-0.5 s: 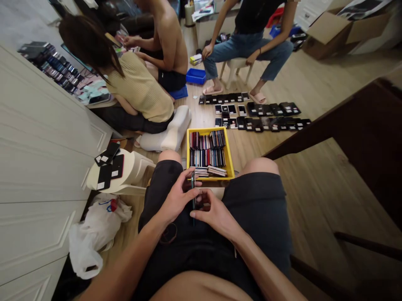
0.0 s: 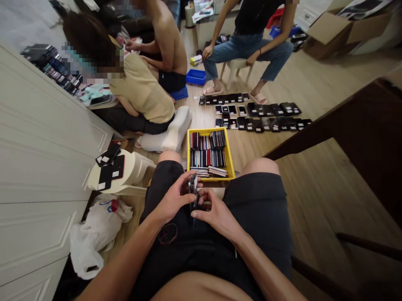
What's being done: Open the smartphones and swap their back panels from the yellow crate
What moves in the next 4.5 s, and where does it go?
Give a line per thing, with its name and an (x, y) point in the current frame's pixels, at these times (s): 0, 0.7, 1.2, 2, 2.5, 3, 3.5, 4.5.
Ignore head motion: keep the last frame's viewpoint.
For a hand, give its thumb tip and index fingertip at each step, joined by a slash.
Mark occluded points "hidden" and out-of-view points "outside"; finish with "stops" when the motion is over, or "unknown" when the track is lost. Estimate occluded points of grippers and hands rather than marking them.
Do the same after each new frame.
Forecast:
cracked black smartphone with white label: (193, 197) (195, 200) (193, 199) (192, 194) (190, 194) (190, 193) (192, 196) (200, 210)
left hand: (195, 197)/(195, 172) (197, 203)/(200, 175) (190, 187)/(195, 172) (192, 184)/(190, 173) (186, 187)/(188, 179) (184, 189)/(190, 180) (191, 182)/(194, 176) (200, 189)/(200, 190)
right hand: (192, 213)/(198, 197) (194, 207)/(202, 197) (198, 202)/(199, 195) (197, 200)/(189, 188) (193, 201)/(188, 188) (194, 199)/(188, 189) (195, 195)/(189, 194) (200, 193)/(208, 209)

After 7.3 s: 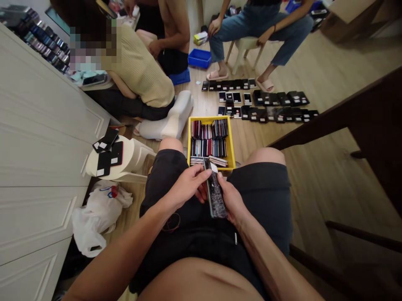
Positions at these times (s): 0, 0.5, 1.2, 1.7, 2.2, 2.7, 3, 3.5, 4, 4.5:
cracked black smartphone with white label: (215, 191) (202, 192) (199, 195) (198, 198) (199, 199) stops
left hand: (213, 170)/(208, 177) (204, 173)/(201, 168) (204, 172)/(204, 165) (205, 175)/(209, 168) (198, 179)/(208, 172) (196, 181)/(206, 175) (196, 181)/(206, 175) (196, 181)/(209, 175) (198, 181)/(212, 174) (202, 180)/(214, 172)
right hand: (218, 171)/(208, 184) (207, 182)/(208, 194) (204, 187)/(210, 201) (206, 188)/(214, 204) (204, 191)/(212, 205) (205, 192)/(212, 205) (205, 192)/(211, 205) (204, 189)/(200, 194) (207, 187)/(201, 192) (207, 187)/(203, 192)

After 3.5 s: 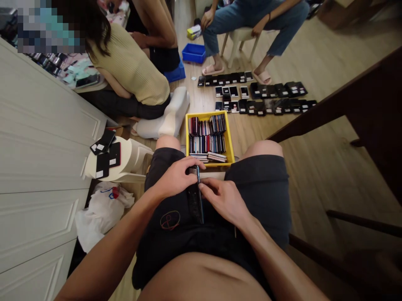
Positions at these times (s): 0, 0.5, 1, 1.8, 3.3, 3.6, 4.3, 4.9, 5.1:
cracked black smartphone with white label: (196, 196) (197, 196) (198, 197) (198, 195) (212, 184) (203, 178) (208, 173) (211, 167) (207, 164)
left hand: (193, 178)/(206, 171) (195, 177)/(209, 169) (199, 176)/(211, 168) (201, 173)/(207, 166) (215, 169)/(211, 172) (201, 162)/(196, 172) (209, 169)/(203, 179) (207, 171)/(204, 177) (205, 170)/(200, 175)
right hand: (201, 185)/(198, 190) (204, 183)/(199, 188) (205, 183)/(201, 188) (201, 182)/(201, 188) (219, 158)/(206, 169) (211, 165)/(207, 181) (213, 164)/(211, 176) (209, 167)/(216, 185) (205, 169)/(206, 181)

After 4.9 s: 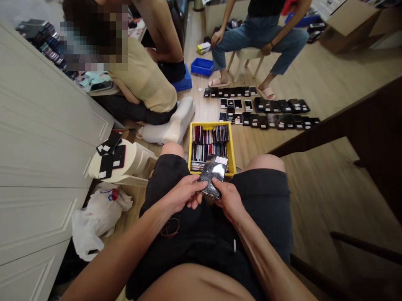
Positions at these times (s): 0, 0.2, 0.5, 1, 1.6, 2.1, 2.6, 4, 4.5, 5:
cracked black smartphone with white label: (213, 176) (209, 173) (209, 172) (190, 186) (172, 179) (172, 179) (173, 178) (199, 208) (188, 194) (195, 189)
tan rubber band: (170, 227) (170, 227) (170, 227) (167, 206) (174, 193) (177, 190) (182, 184) hidden (192, 194) (203, 203)
left hand: (209, 180)/(205, 186) (207, 179)/(202, 183) (185, 189)/(182, 192) (171, 201)/(169, 204) (180, 181)/(178, 182) (174, 184)/(177, 186) (177, 183)/(181, 176) (191, 211)/(199, 193) (187, 188)/(188, 176) (192, 189)/(199, 181)
right hand: (211, 177)/(217, 195) (208, 179)/(207, 190) (205, 185)/(207, 192) (193, 200)/(192, 189) (173, 196)/(178, 198) (176, 185)/(180, 192) (188, 186)/(187, 183) unknown

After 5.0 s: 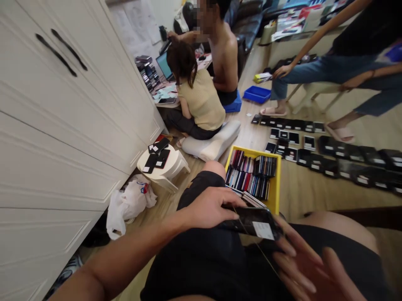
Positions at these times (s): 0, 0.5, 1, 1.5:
cracked black smartphone with white label: (250, 222) (257, 209) (247, 209) (229, 190)
tan rubber band: (254, 242) (249, 220) (266, 216) (249, 195)
left hand: (245, 220)/(254, 215) (246, 206)/(244, 204) (247, 197)/(240, 194) (231, 182)/(223, 181)
right hand: (314, 242)/(277, 225) (247, 236)/(243, 220) (303, 230)/(293, 223) (296, 221)/(287, 211)

